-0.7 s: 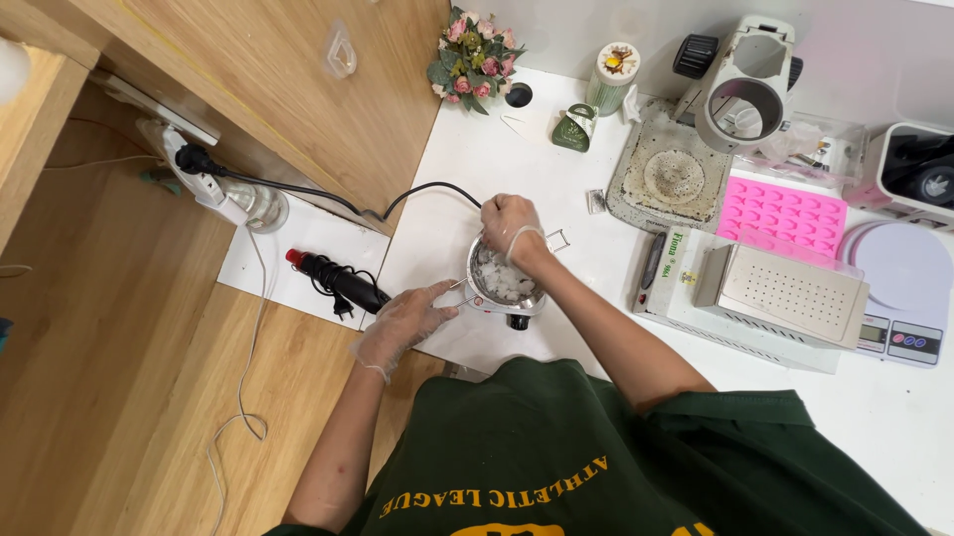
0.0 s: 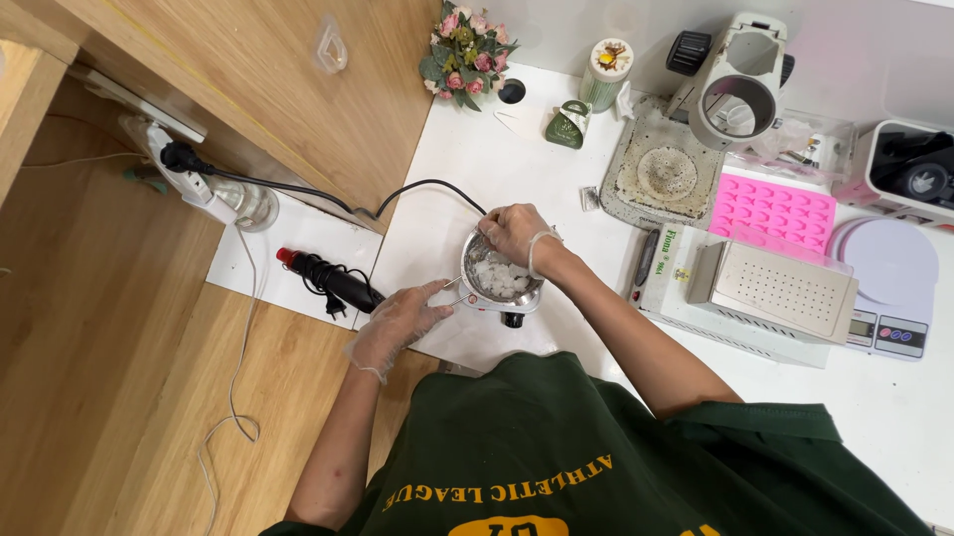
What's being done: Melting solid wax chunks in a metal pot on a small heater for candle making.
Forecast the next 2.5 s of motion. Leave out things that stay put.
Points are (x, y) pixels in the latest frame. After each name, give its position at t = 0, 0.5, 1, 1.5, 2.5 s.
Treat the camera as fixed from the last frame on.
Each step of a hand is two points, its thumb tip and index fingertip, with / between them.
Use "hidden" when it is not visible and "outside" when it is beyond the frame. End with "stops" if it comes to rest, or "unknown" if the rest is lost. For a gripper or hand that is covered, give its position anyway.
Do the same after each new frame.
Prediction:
small metal stirring spoon: (486, 246) (477, 252) (480, 259) (488, 281) (525, 265)
right hand: (483, 223)/(485, 233) (471, 249)/(472, 253) (473, 258)/(473, 258) (493, 283)/(491, 284) (535, 257)/(523, 254)

